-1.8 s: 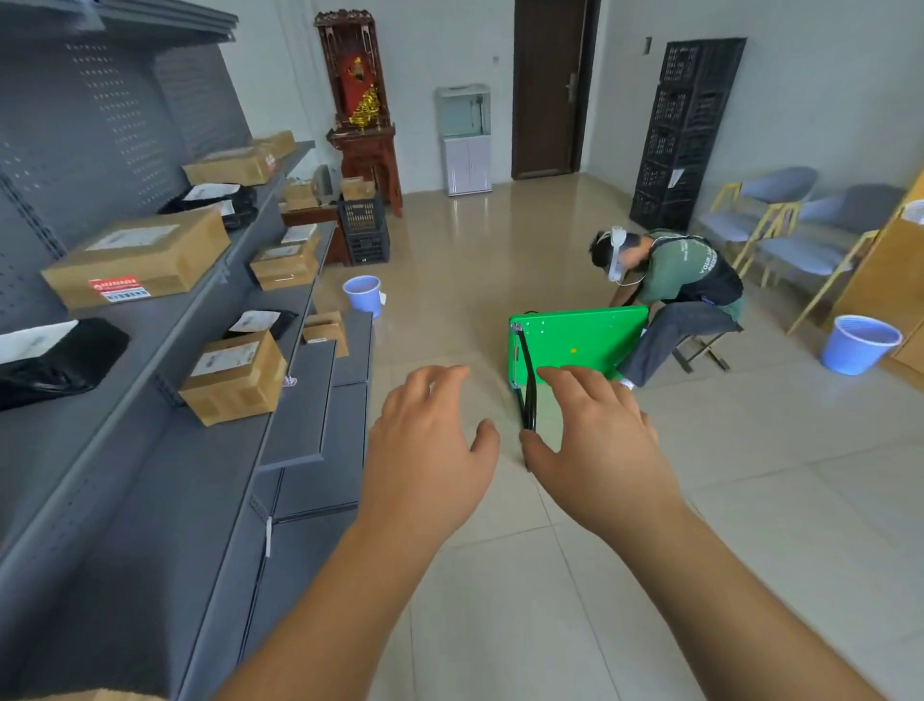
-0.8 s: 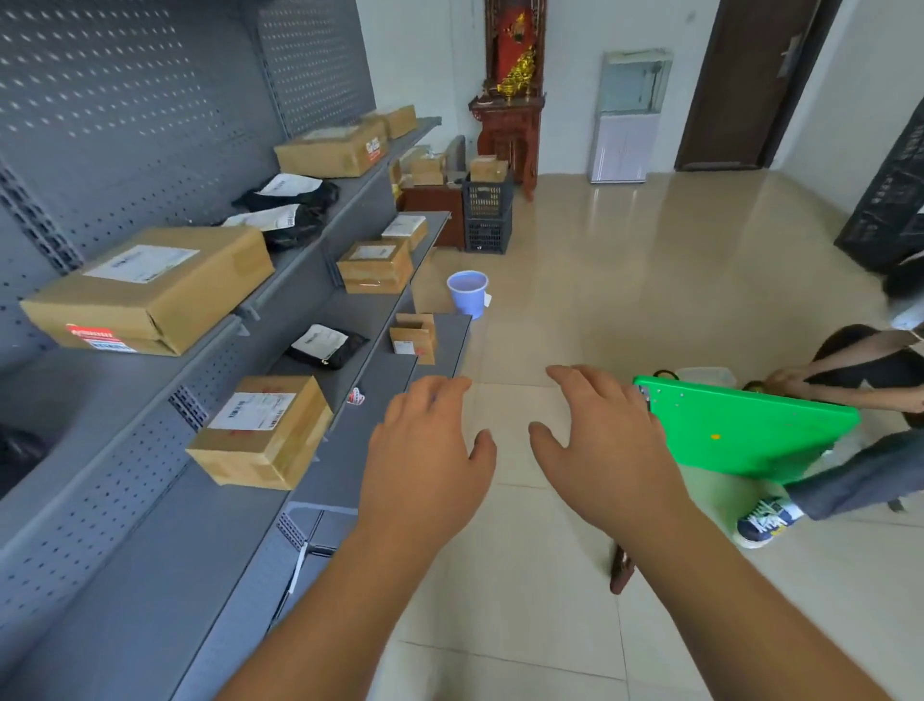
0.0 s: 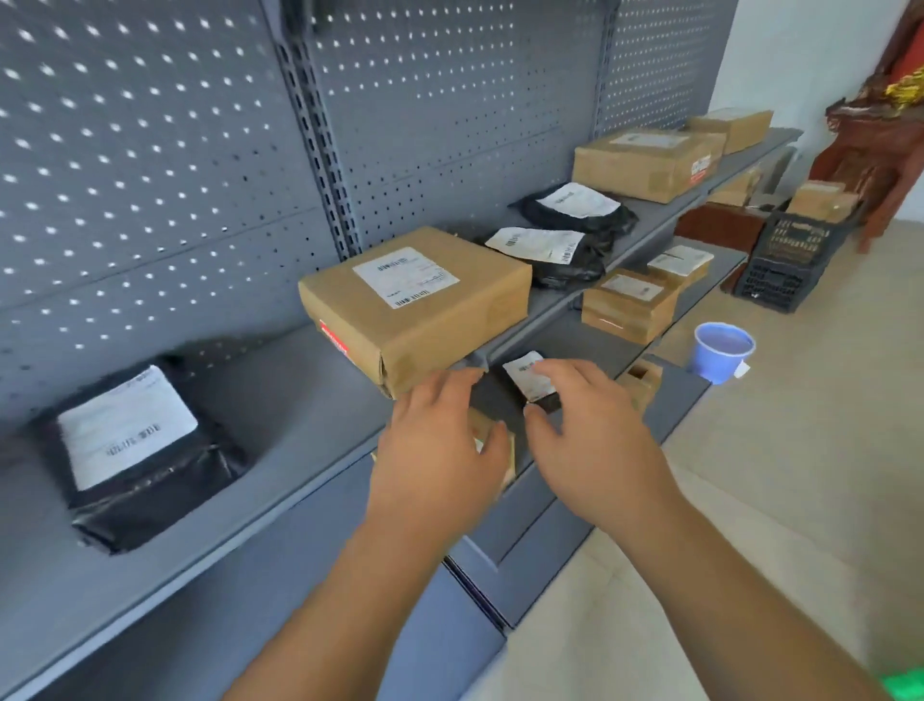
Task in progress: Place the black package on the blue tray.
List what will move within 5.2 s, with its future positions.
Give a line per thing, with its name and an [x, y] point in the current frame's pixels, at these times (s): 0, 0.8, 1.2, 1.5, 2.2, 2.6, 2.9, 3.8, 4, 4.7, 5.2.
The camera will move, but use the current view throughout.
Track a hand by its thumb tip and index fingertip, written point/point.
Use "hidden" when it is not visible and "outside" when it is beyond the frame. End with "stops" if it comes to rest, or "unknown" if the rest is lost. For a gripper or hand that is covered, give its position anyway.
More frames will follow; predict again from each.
boxy black package with white label: [137, 451] [137, 451] [137, 445] [141, 442] [80, 449] outside hidden hidden hidden hidden hidden
left hand: [493, 421]/[482, 370] [97, 465]/[45, 439] [84, 474]/[93, 474] [88, 470]/[109, 482] [49, 497]/[46, 485] outside unknown
right hand: [533, 405]/[533, 364] [219, 424]/[222, 397] [174, 413]/[192, 433] [185, 430]/[204, 437] [169, 428]/[125, 415] outside unknown

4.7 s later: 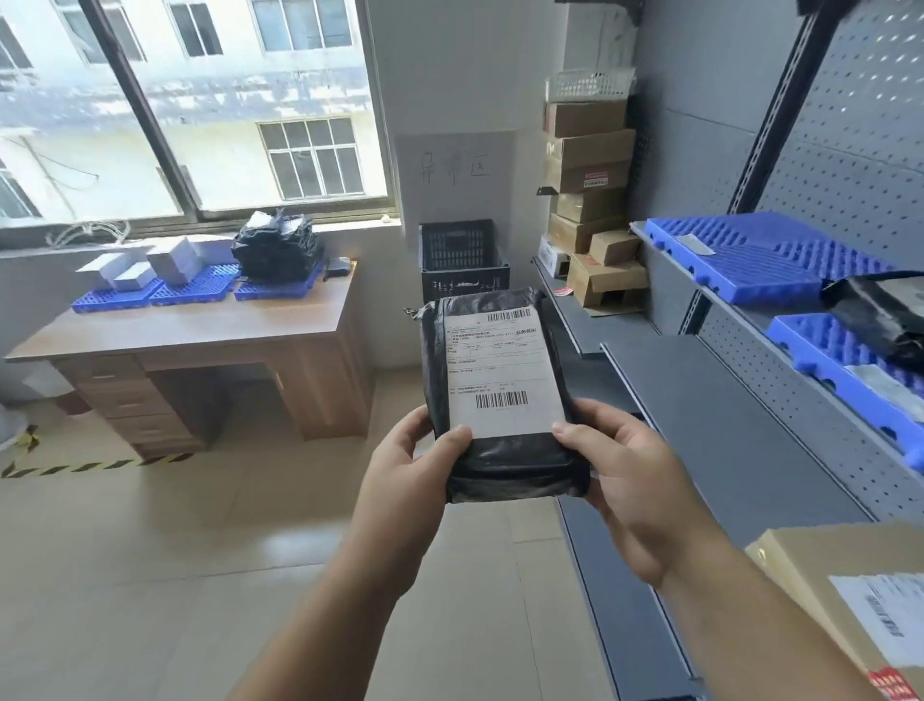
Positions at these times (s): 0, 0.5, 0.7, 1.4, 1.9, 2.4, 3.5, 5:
boxy black package with white label: [500, 393] [575, 280] [638, 251] [858, 199] outside outside [890, 211] hidden
left hand: [466, 434]/[478, 404] [536, 303]/[554, 283] [597, 273]/[616, 257] [798, 218]/[830, 212] [894, 224]/outside [909, 215]/[922, 207] [868, 317]/outside unknown
right hand: [557, 428]/[542, 402] [609, 309]/[602, 290] [672, 276]/[665, 255] [889, 219]/[897, 207] outside outside [900, 358]/outside unknown

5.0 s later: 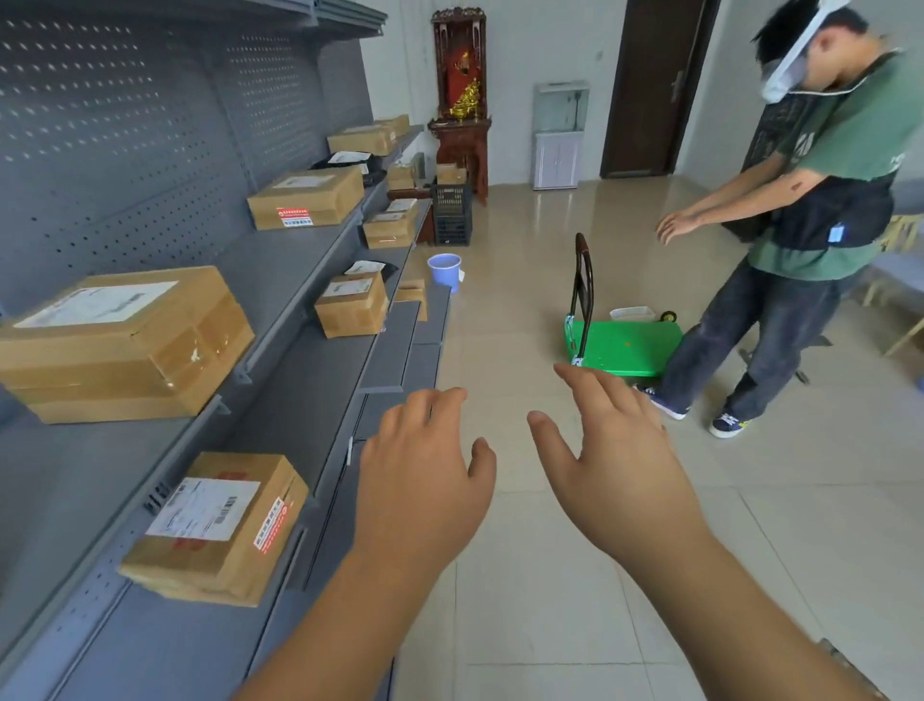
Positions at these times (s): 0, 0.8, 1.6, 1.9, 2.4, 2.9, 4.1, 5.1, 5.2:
left hand: [478, 438]/[462, 392] [529, 261]/[517, 241] [462, 233]/[457, 225] [461, 228]/[456, 222] [451, 215]/[444, 212] [417, 221]/[410, 220] [375, 263]/[365, 270] [381, 259]/[377, 256] [383, 254]/[378, 255]
right hand: [537, 417]/[558, 371] [554, 256]/[564, 238] [485, 227]/[494, 218] [482, 223]/[491, 217] [471, 211]/[474, 207] [430, 211]/[433, 211] [383, 254]/[383, 259] [392, 246]/[394, 249] [388, 243]/[393, 248]

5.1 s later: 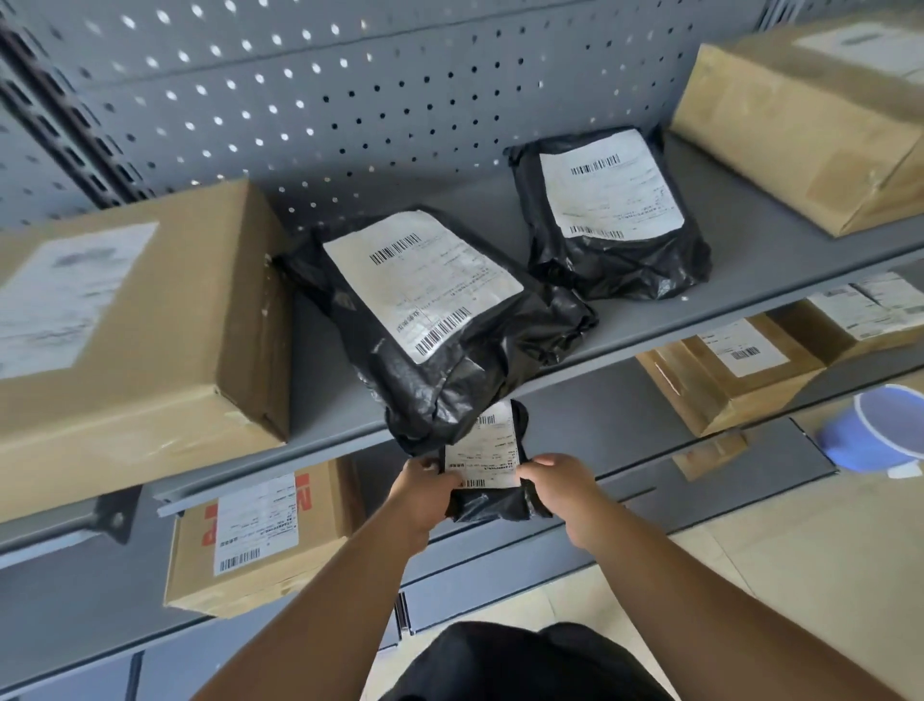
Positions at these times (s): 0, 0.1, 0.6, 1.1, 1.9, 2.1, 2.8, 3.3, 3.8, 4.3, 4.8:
small flat black package with white label: [485, 457] [485, 460] [455, 488] [298, 583] outside outside outside hidden hidden hidden hidden
left hand: [456, 479]/[455, 464] [456, 485]/[454, 469] [428, 530]/[432, 510] [262, 659]/[272, 645] outside outside unknown
right hand: [521, 475]/[519, 485] [520, 463]/[522, 478] [475, 478]/[473, 480] [317, 565]/[317, 565] outside outside outside unknown

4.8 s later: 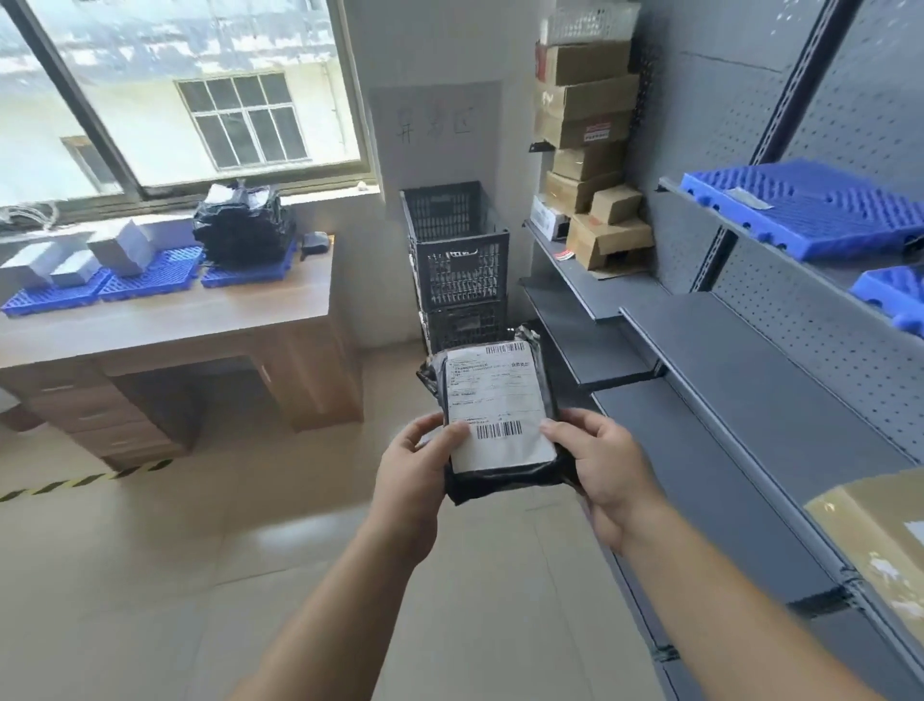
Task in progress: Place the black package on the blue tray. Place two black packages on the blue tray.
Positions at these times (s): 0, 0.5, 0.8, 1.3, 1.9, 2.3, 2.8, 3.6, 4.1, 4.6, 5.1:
small flat black package with white label: [495, 413] [619, 309] [750, 265] outside outside outside outside outside outside hidden hidden
left hand: [464, 430]/[455, 417] [584, 308]/[582, 302] [705, 260]/[701, 255] [917, 216]/[914, 221] outside outside outside outside outside unknown
right hand: [541, 423]/[540, 411] [659, 327]/[660, 317] [792, 289]/[793, 277] outside outside outside outside outside outside unknown

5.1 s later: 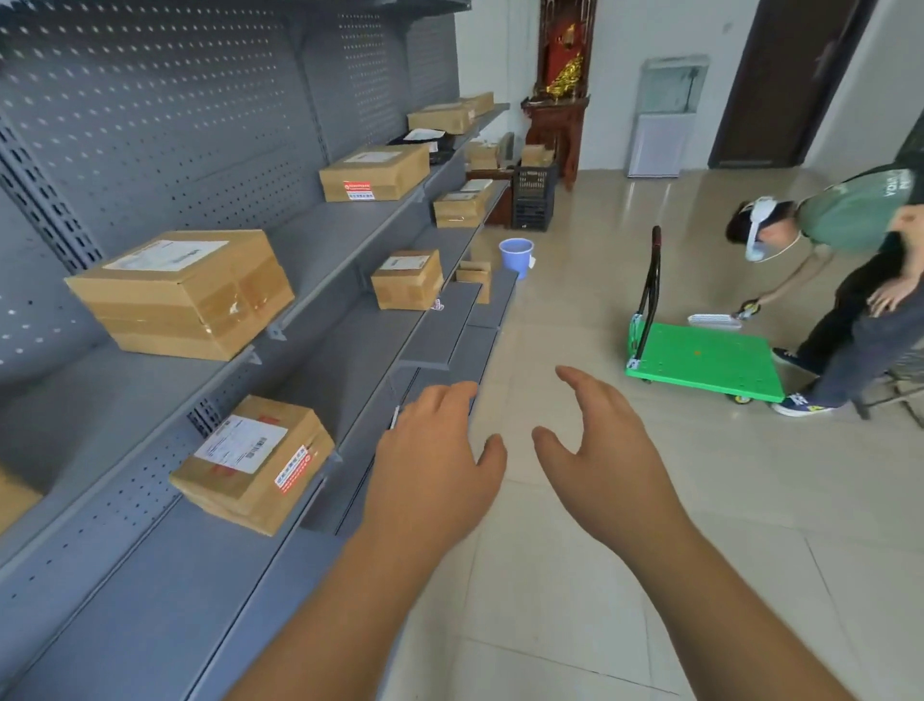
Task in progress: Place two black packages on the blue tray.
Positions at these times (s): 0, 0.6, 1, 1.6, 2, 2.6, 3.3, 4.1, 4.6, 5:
left hand: [496, 427]/[474, 377] [500, 313]/[495, 288] [540, 273]/[537, 254] [561, 209]/[559, 196] [551, 179]/[551, 168] [569, 157]/[567, 149] [530, 124]/[527, 117] [459, 113]/[449, 106] [439, 133]/[422, 132] [439, 146]/[422, 144]
right hand: [540, 428]/[556, 365] [538, 326]/[559, 290] [577, 277]/[597, 250] [586, 210]/[595, 194] [580, 180]/[589, 166] [590, 158]/[597, 146] [544, 123]/[545, 115] [457, 121]/[451, 115] [437, 129]/[432, 127] [437, 136]/[435, 139]

